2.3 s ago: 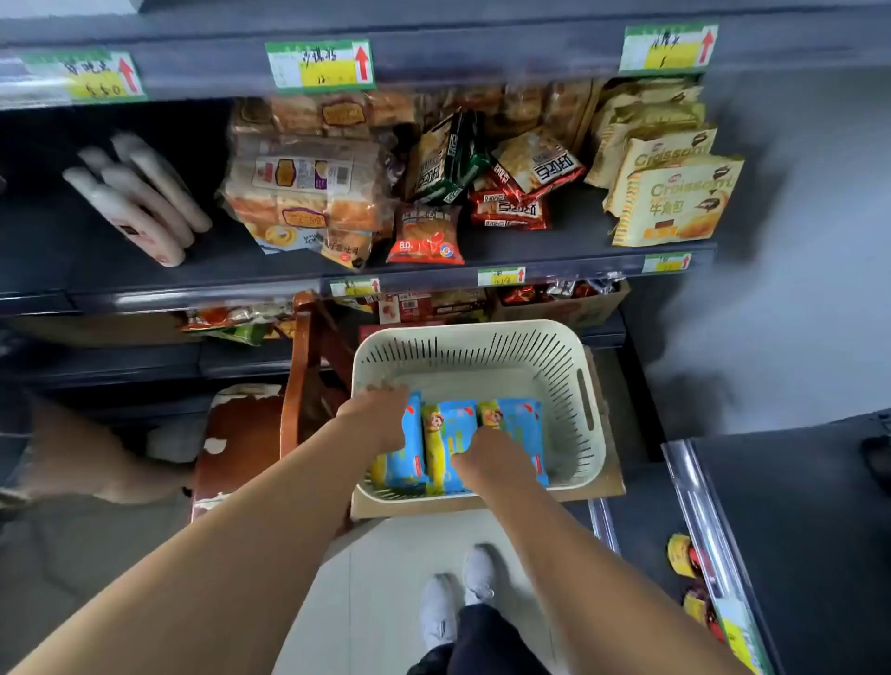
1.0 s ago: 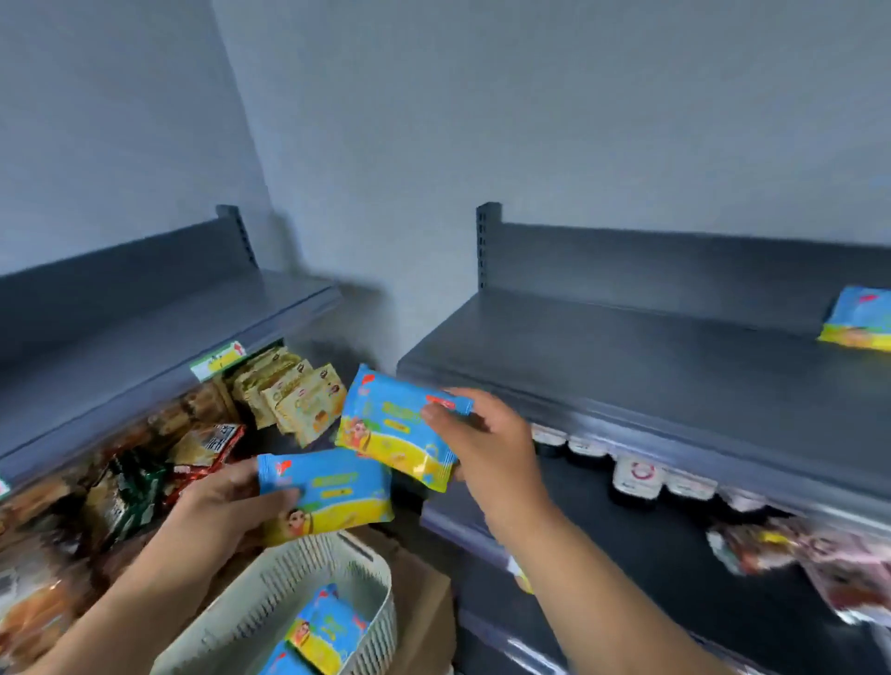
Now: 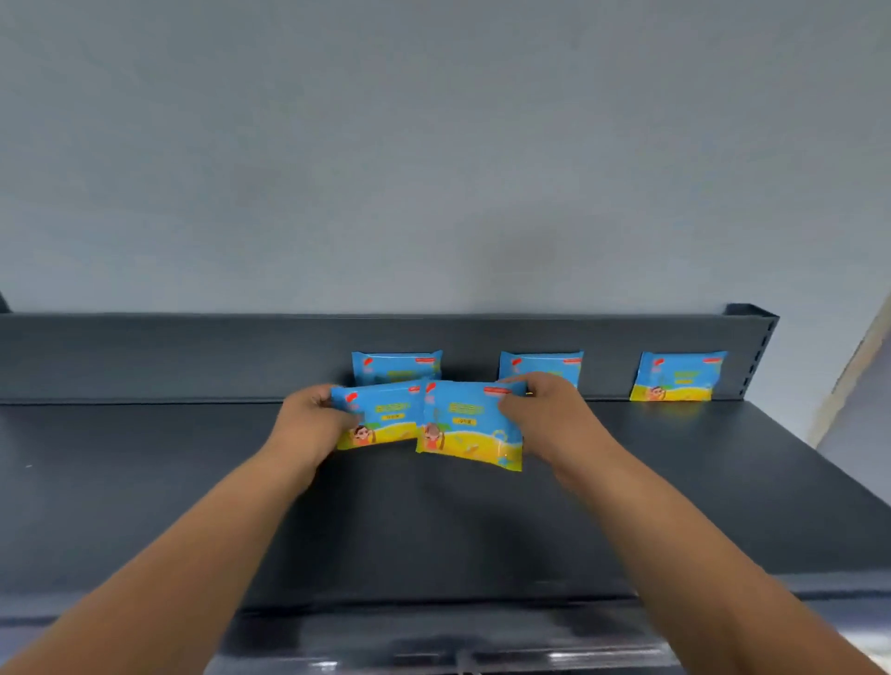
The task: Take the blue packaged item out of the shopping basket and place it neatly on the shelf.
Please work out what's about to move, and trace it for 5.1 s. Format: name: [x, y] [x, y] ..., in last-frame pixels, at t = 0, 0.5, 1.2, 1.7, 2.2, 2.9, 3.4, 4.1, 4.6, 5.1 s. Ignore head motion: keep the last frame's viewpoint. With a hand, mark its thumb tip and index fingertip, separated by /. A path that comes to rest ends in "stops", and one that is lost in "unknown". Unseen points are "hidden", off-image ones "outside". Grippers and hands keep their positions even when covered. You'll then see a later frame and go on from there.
blue and yellow wipes pack: [379, 413] [369, 379] [392, 358] hidden hidden hidden hidden hidden hidden hidden
blue and yellow wipes pack: [471, 423] [412, 371] [385, 374] [353, 371] stops
left hand: [359, 423]/[362, 405] [363, 382]/[351, 380] [369, 386]/[347, 377] [185, 372]/[146, 385] outside unknown
right hand: [503, 404]/[490, 398] [443, 364]/[435, 356] [428, 364]/[444, 346] [211, 354]/[225, 341] outside outside outside outside outside outside

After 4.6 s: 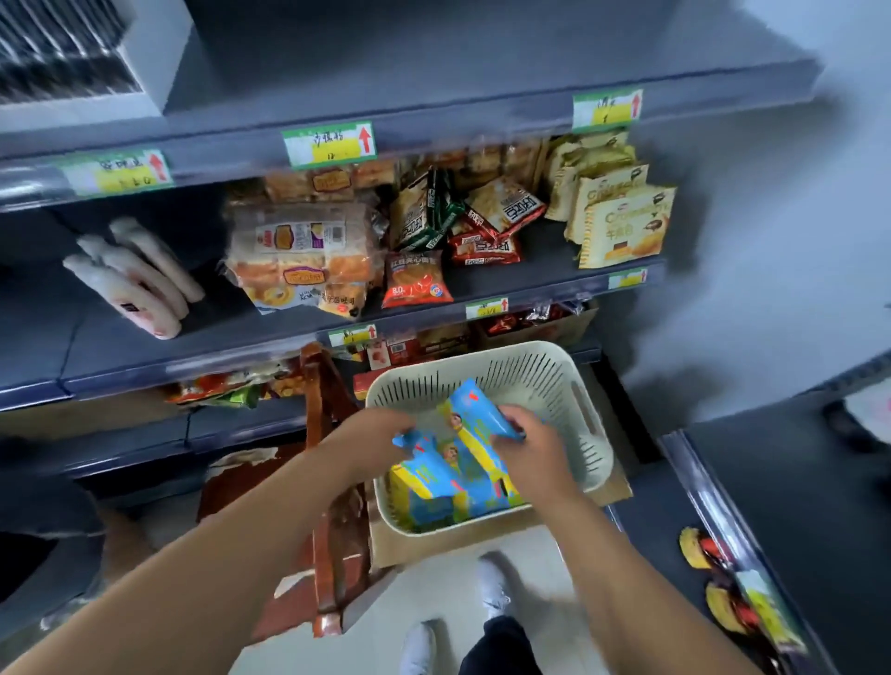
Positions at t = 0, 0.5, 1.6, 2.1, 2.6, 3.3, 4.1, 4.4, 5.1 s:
blue and yellow wipes pack: [425, 470] [757, 436] hidden hidden hidden hidden hidden hidden hidden
blue and yellow wipes pack: [482, 429] outside hidden hidden hidden hidden hidden hidden hidden
left hand: [412, 448]/[409, 437] [679, 390]/[693, 376] unknown
right hand: [499, 444]/[485, 422] outside unknown

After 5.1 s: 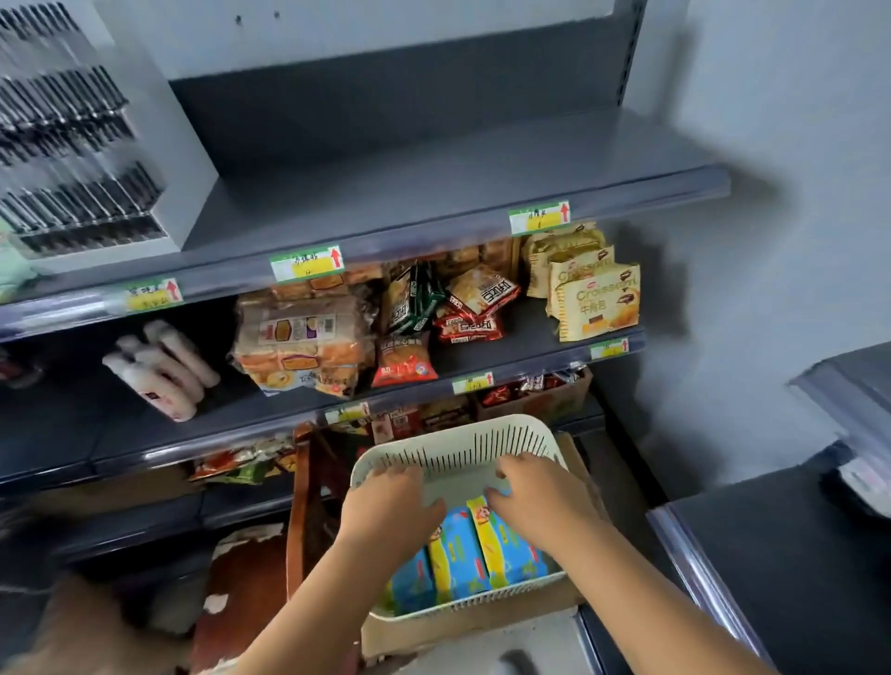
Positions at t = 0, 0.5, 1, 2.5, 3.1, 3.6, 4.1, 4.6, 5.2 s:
blue and yellow wipes pack: [409, 582] [414, 556] [410, 551] hidden hidden hidden hidden hidden hidden
blue and yellow wipes pack: [507, 546] [489, 524] [472, 538] hidden hidden hidden hidden hidden hidden
left hand: [443, 495]/[424, 477] [409, 538]/[410, 509] [413, 532]/[405, 510] unknown
right hand: [482, 486]/[501, 478] [496, 519]/[507, 507] [503, 545]/[489, 527] unknown

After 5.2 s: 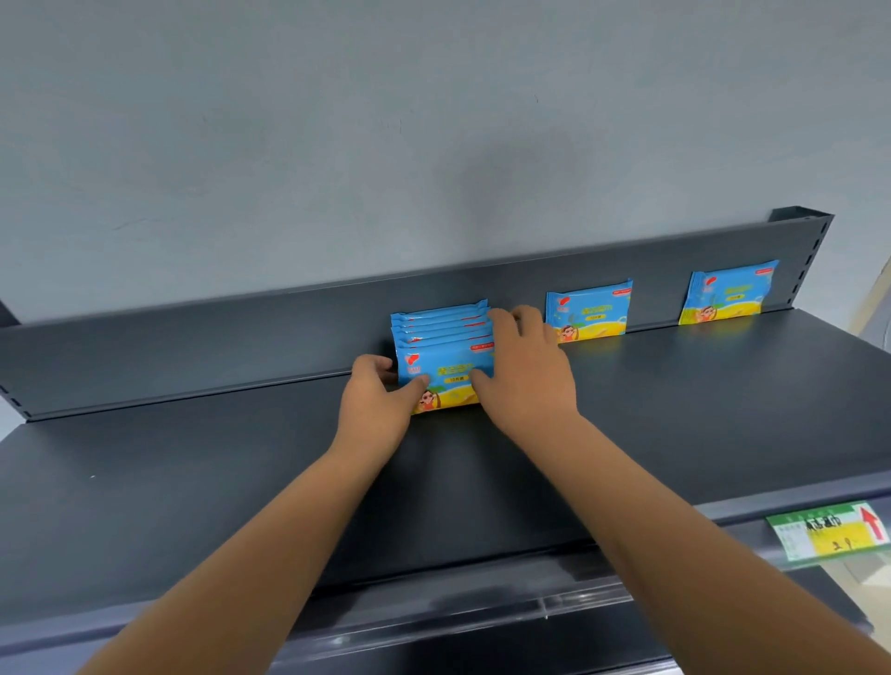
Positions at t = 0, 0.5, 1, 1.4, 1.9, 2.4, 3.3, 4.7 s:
blue and yellow wipes pack: [448, 377] [483, 358] hidden hidden hidden hidden hidden hidden
blue and yellow wipes pack: hidden hidden hidden outside outside outside hidden [475, 378]
blue and yellow wipes pack: hidden hidden hidden outside outside outside hidden [538, 300]
left hand: [423, 374]/[393, 363] [320, 392]/[286, 374] outside outside outside outside unknown
right hand: [474, 368]/[495, 316] [359, 371]/[383, 344] outside outside outside outside outside [551, 298]/[535, 278]

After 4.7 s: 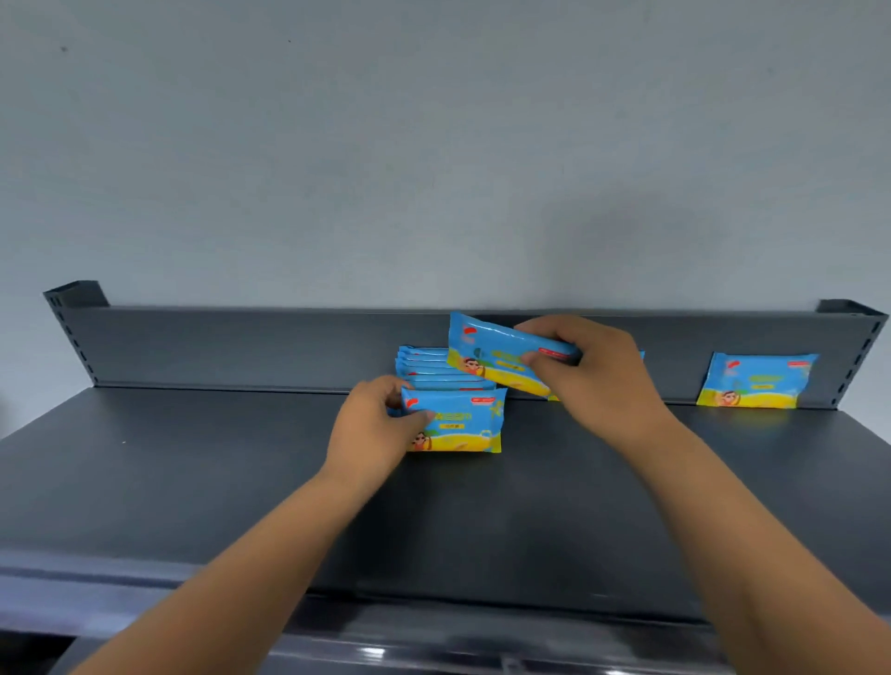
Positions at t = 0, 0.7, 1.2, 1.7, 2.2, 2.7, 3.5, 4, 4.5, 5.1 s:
blue and yellow wipes pack: [454, 420] [432, 457] [386, 417] hidden hidden hidden hidden hidden hidden hidden
blue and yellow wipes pack: [508, 356] [430, 416] [428, 429] [421, 428] stops
blue and yellow wipes pack: outside outside outside outside outside outside outside outside outside [60, 484]
left hand: [425, 413]/[417, 401] [399, 458]/[389, 428] [406, 443]/[389, 417] [378, 422]/[354, 392] outside outside outside outside outside outside
right hand: [532, 356]/[516, 335] [455, 402]/[445, 385] [453, 417]/[445, 392] [424, 411]/[441, 379] [2, 491]/[40, 446] outside outside outside outside [75, 493]/[32, 465]

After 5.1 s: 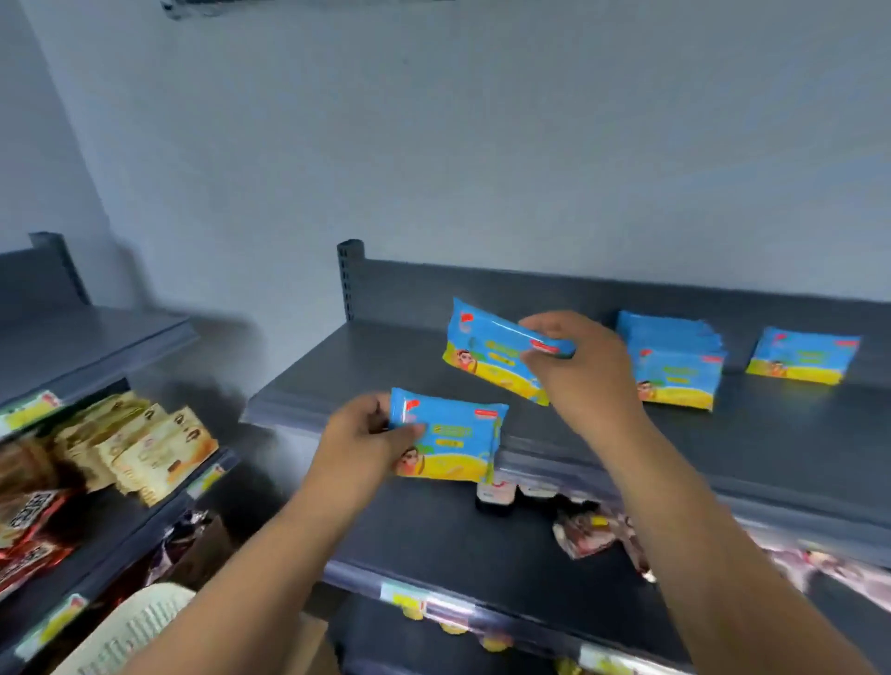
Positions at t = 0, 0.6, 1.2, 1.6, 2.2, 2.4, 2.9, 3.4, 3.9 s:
blue and yellow wipes pack: [445, 436] [700, 380] [674, 348] [679, 354] hidden hidden hidden hidden hidden
blue and yellow wipes pack: [501, 351] [783, 302] [682, 385] [670, 393] [692, 393] stops
left hand: [416, 433]/[412, 421] [668, 381]/[667, 368] [633, 384]/[638, 382] [654, 394]/[648, 380] [555, 362]/[528, 346] [447, 410]/[421, 403] outside outside outside
right hand: [529, 353]/[519, 330] [834, 306]/[839, 278] [723, 374]/[715, 352] [711, 381]/[716, 353] [606, 370]/[617, 349] [480, 399]/[479, 380] [160, 607]/[164, 589] outside outside

